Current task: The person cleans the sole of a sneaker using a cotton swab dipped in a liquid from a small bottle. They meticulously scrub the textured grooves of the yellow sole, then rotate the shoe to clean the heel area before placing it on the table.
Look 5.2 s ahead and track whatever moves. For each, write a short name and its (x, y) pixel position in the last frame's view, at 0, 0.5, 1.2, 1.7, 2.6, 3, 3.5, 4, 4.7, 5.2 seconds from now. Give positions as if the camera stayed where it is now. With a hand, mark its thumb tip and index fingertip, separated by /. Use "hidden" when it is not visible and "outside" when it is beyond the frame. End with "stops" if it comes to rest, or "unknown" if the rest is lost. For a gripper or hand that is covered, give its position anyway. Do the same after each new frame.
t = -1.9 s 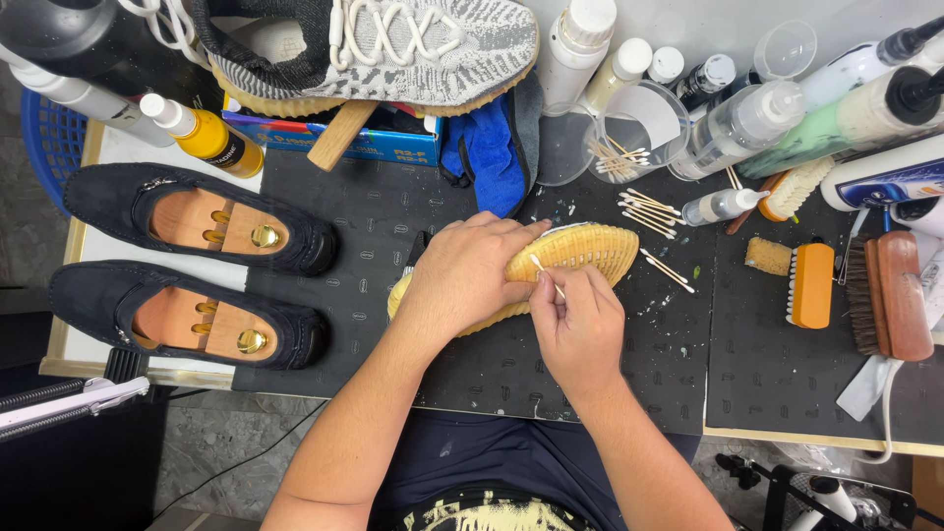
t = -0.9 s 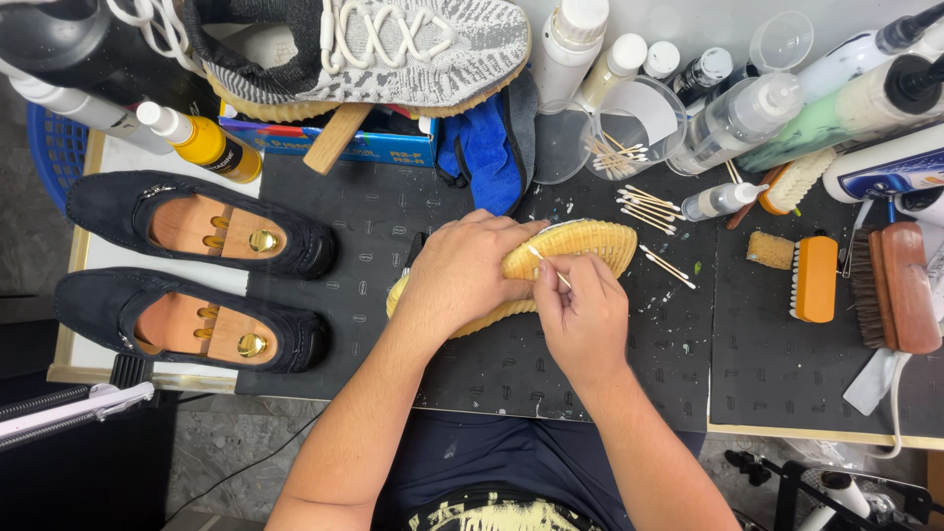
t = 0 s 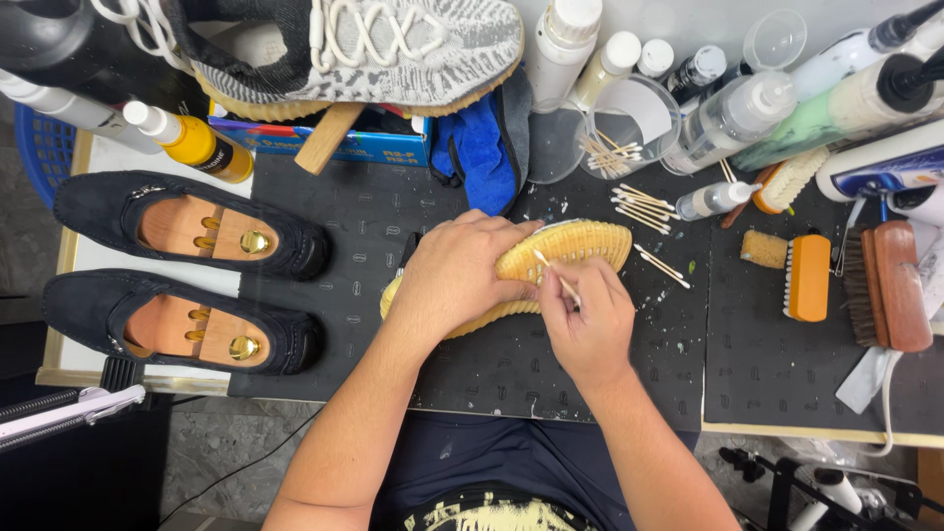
sneaker with yellow sole: (516, 271) (515, 272) (505, 273) (504, 272) (506, 273) (506, 271) (504, 273) (502, 275) (500, 278) (485, 272)
wooden cotton swab: (559, 277) (539, 289) (531, 287) (528, 283) (520, 290) (521, 290) (511, 302) (509, 291) (619, 288) (611, 292)
left hand: (538, 297)/(535, 225) (531, 291)/(535, 222) (502, 300)/(495, 233) (504, 302)/(494, 233) (499, 298)/(496, 232) (500, 298)/(498, 232) (497, 297)/(496, 234) (497, 299)/(494, 234) (500, 302)/(490, 232) (480, 258)/(477, 227)
right hand: (547, 273)/(553, 271) (527, 287)/(532, 274) (520, 284)/(524, 277) (517, 277)/(522, 275) (510, 284)/(515, 282) (509, 283)/(516, 284) (502, 299)/(509, 299) (499, 288)/(508, 293) (606, 280)/(613, 279) (604, 287)/(607, 282)

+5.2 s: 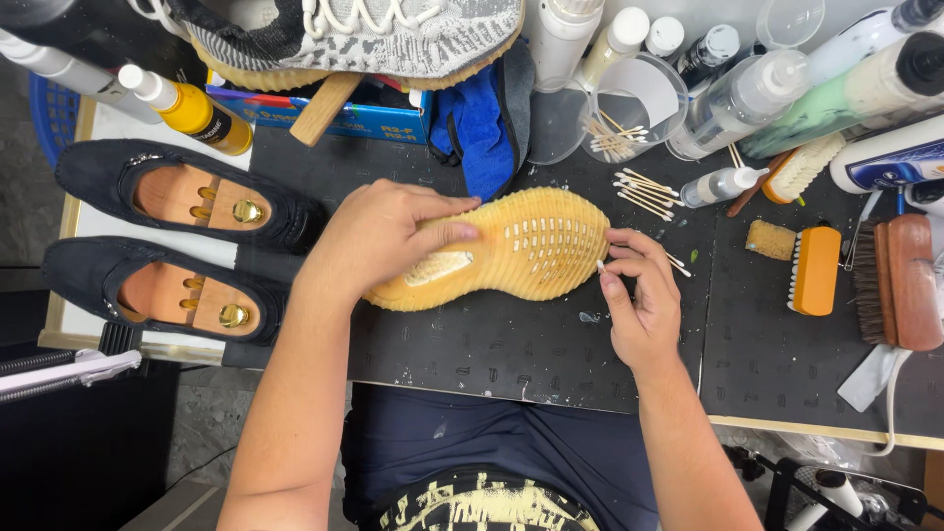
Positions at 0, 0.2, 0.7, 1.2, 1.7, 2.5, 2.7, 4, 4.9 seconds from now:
wooden cotton swab: (609, 279) (614, 268) (620, 273) (636, 282) (629, 285) (606, 280) (606, 274) (607, 282) (606, 271)
left hand: (473, 238)/(472, 207) (470, 224)/(470, 204) (448, 229)/(454, 206) (438, 232)/(451, 193) (559, 319)/(601, 211) (577, 309)/(585, 227) (576, 308)/(585, 227) (586, 279)/(585, 197) (583, 247)/(584, 196)
right hand: (602, 273)/(606, 268) (612, 265)/(611, 263) (618, 272)/(616, 268) (639, 281)/(636, 279) (629, 285)/(627, 282) (605, 284)/(602, 271) (605, 279)/(602, 262) (599, 275)/(601, 270) (599, 264)/(601, 266)

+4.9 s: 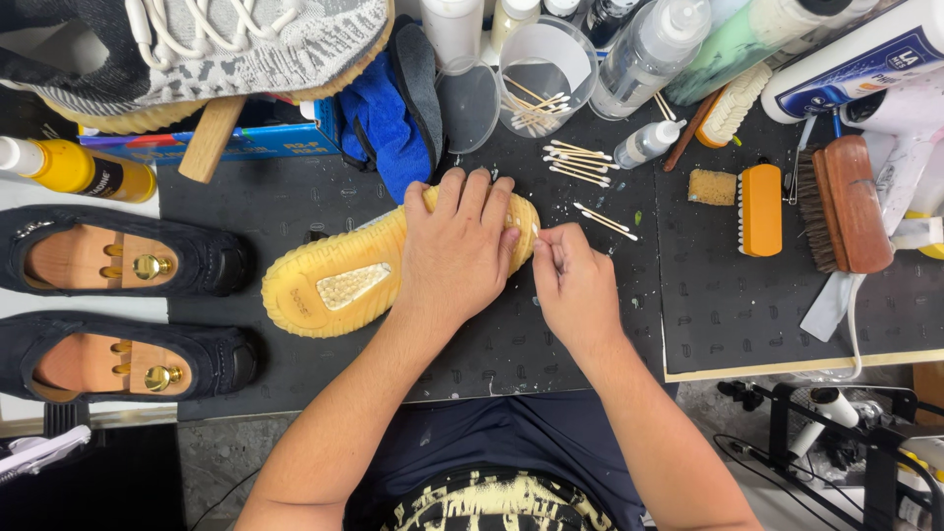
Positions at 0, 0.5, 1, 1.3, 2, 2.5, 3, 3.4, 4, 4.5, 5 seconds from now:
wooden cotton swab: (549, 251) (544, 267) (553, 255) (548, 265) (552, 241) (563, 258) (540, 256) (538, 246) (567, 213) (572, 172) (572, 172)
left hand: (515, 233)/(505, 180) (514, 233)/(504, 179) (516, 233)/(506, 182) (516, 232)/(506, 181) (511, 229)/(507, 180) (499, 241)/(504, 193) (490, 237)/(483, 191) stops
right hand: (540, 245)/(543, 247) (535, 262)/(540, 261) (542, 248)/(548, 245) (545, 265)/(545, 257) (549, 239)/(551, 233) (552, 254)/(555, 246) (532, 250)/(533, 244) (528, 241)/(531, 237) (568, 218)/(570, 215) (612, 242)/(617, 219) (620, 249)/(623, 231)

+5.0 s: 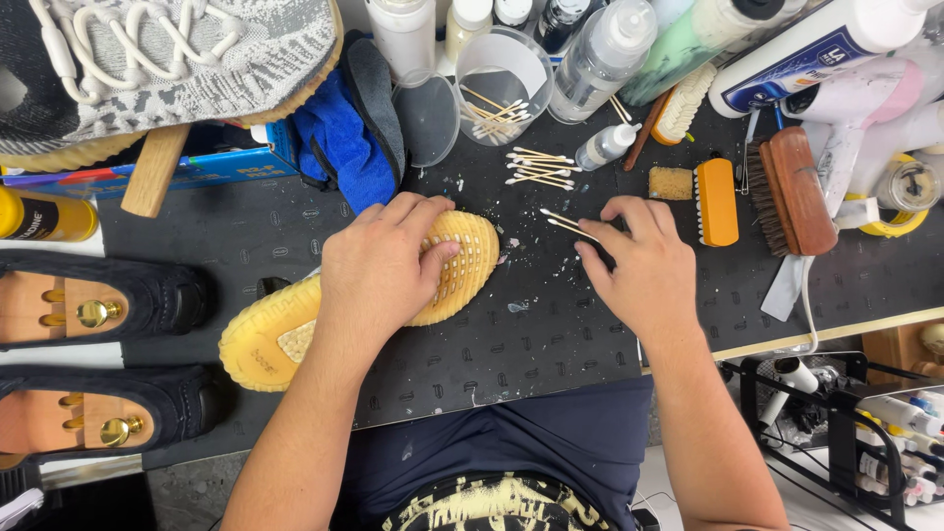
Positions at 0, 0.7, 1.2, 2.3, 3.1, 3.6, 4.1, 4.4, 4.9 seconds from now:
wooden cotton swab: (566, 221) (633, 156) (683, 38) (506, 268) (497, 248) (499, 250) (502, 253) (500, 247) (487, 242)
right hand: (585, 249)/(585, 231) (637, 170)/(642, 154) (682, 45)/(685, 48) (494, 261)/(497, 259) (497, 249)/(496, 243) (495, 255)/(500, 252) (499, 257)/(507, 250) (499, 251)/(506, 244) (484, 241)/(492, 236)

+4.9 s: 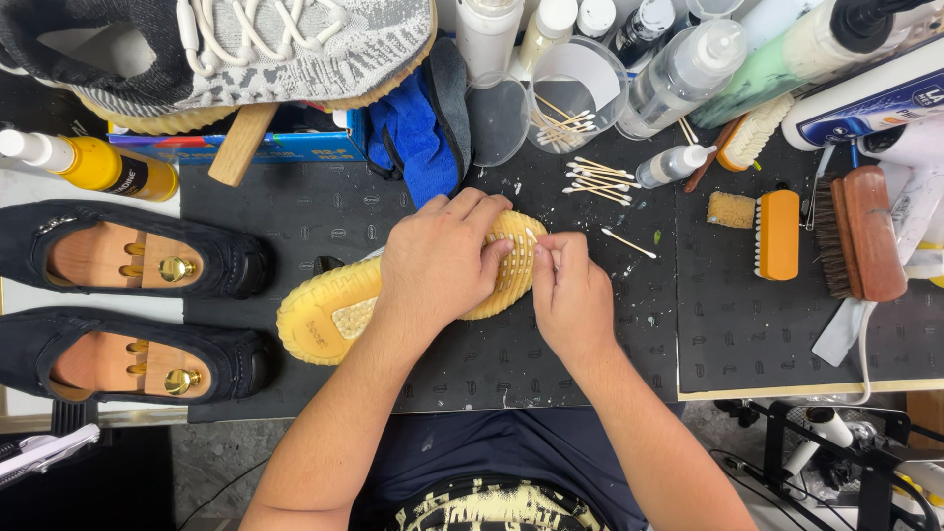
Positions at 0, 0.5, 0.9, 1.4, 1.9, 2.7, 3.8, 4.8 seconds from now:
wooden cotton swab: (541, 248) (541, 249) (540, 251) (543, 263) (543, 270) (555, 260) (558, 273) (561, 274)
left hand: (505, 244)/(502, 204) (505, 245)/(502, 206) (505, 245)/(502, 206) (505, 245)/(502, 206) (507, 237)/(500, 204) (512, 242)/(496, 231) (512, 240)/(496, 231) (506, 230)/(495, 223)
right hand: (539, 247)/(548, 243) (538, 252)/(549, 248) (537, 250)/(549, 246) (542, 270)/(549, 268) (542, 277)/(553, 272) (550, 262)/(548, 251) (551, 274)/(553, 266) (556, 276)/(560, 270)

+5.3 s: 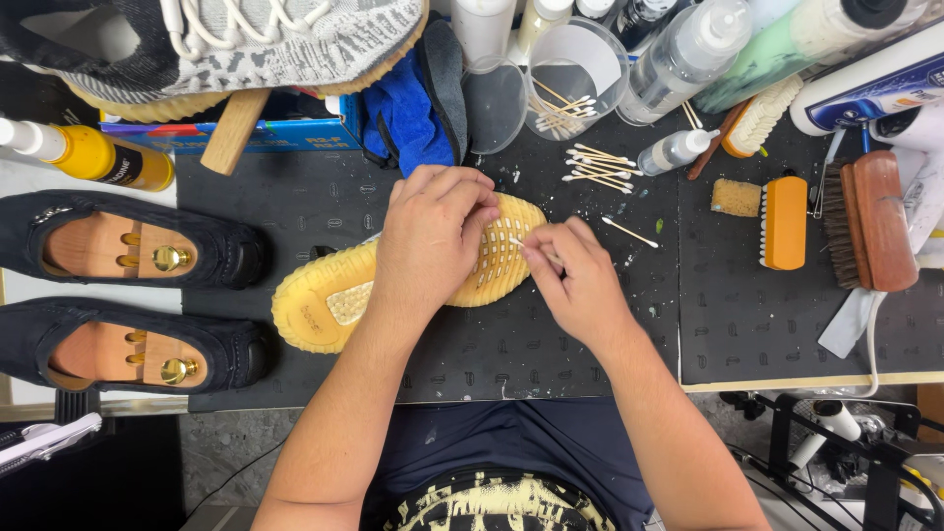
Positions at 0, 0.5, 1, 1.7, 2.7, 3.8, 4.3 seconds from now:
sneaker with yellow sole: (409, 273) (410, 271) (411, 274) (408, 275) (388, 298) (433, 246) (436, 244)
wooden cotton swab: (535, 252) (532, 254) (532, 268) (529, 275) (530, 254) (553, 249) (559, 257)
left hand: (494, 212)/(487, 208) (494, 211)/(489, 207) (495, 212)/(487, 207) (494, 214)/(487, 209) (469, 231)/(462, 220) (485, 202)/(468, 181) (488, 200)/(469, 181)
right hand: (528, 253)/(532, 246) (528, 257)/(531, 248) (524, 263)/(531, 257) (525, 266)/(530, 262) (528, 258)/(529, 249) (555, 255)/(554, 246) (562, 257)/(561, 251)

